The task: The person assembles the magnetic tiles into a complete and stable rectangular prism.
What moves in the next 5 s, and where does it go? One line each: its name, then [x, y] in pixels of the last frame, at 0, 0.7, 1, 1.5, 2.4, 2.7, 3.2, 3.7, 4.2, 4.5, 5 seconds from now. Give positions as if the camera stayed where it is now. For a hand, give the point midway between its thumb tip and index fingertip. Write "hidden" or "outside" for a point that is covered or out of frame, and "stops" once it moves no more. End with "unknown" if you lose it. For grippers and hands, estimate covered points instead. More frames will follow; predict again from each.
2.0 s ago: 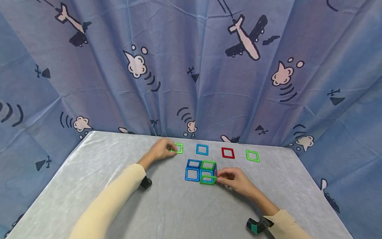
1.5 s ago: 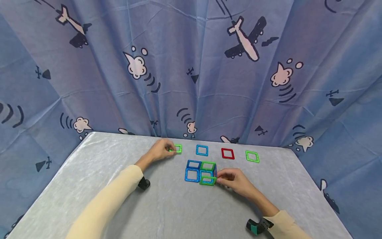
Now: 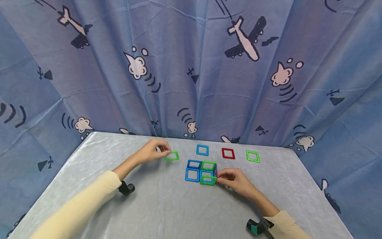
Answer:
green square magnetic tile: [172, 156] [173, 162] [176, 167] [182, 174] [190, 180] [192, 180] stops
left hand: [177, 153] [179, 159] [184, 164] [190, 170] [198, 176] [200, 176] [201, 175] [201, 176] [196, 173] [188, 171] [181, 166]

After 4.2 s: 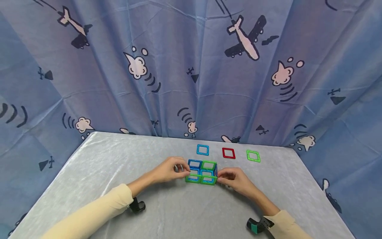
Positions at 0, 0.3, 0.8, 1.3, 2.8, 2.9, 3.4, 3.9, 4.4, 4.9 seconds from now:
blue square magnetic tile: [203, 150] [203, 150] [203, 150] [203, 150] [203, 150] [203, 150] [203, 150] [203, 150] [200, 151] [192, 150]
left hand: [196, 173] [188, 171] [181, 166] [184, 157] [199, 154] [201, 153] [206, 152] [207, 155] [204, 154] [196, 148]

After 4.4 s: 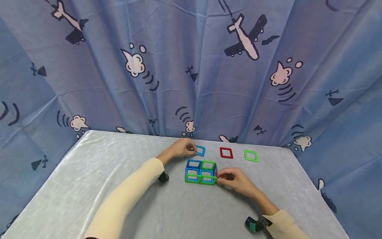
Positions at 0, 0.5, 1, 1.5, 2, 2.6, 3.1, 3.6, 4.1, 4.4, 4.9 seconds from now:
blue square magnetic tile: [199, 151] [191, 149] [180, 147] [170, 150] [169, 153] [169, 159] [172, 163] [177, 166] [181, 167] stops
left hand: [202, 153] [194, 148] [184, 144] [175, 146] [172, 148] [173, 155] [176, 159] [182, 163] [186, 164] [186, 165] [190, 166]

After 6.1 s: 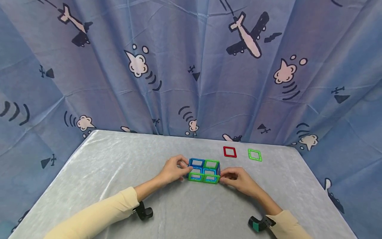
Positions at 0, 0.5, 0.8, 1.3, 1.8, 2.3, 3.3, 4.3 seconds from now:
right hand: [226, 178] [226, 178] [226, 178] [226, 178] [226, 178] [235, 170] [258, 157] [262, 157]

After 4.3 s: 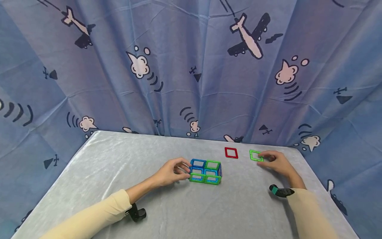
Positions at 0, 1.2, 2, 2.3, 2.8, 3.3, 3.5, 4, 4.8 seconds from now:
green square magnetic tile: [257, 156] [257, 158] [243, 158] [237, 160] [231, 163] [222, 165] [219, 167] [214, 168] [214, 167]
right hand: [264, 158] [265, 161] [251, 163] [246, 164] [238, 169] [230, 171] [226, 172] [221, 174] [221, 173]

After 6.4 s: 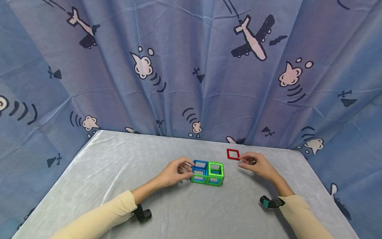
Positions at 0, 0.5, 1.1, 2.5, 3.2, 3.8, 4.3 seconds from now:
red square magnetic tile: [233, 155] [233, 155] [234, 154] [238, 157] [240, 162] [229, 161] [217, 161]
right hand: [245, 162] [246, 160] [241, 158] [243, 161] [246, 167] [235, 166] [223, 167]

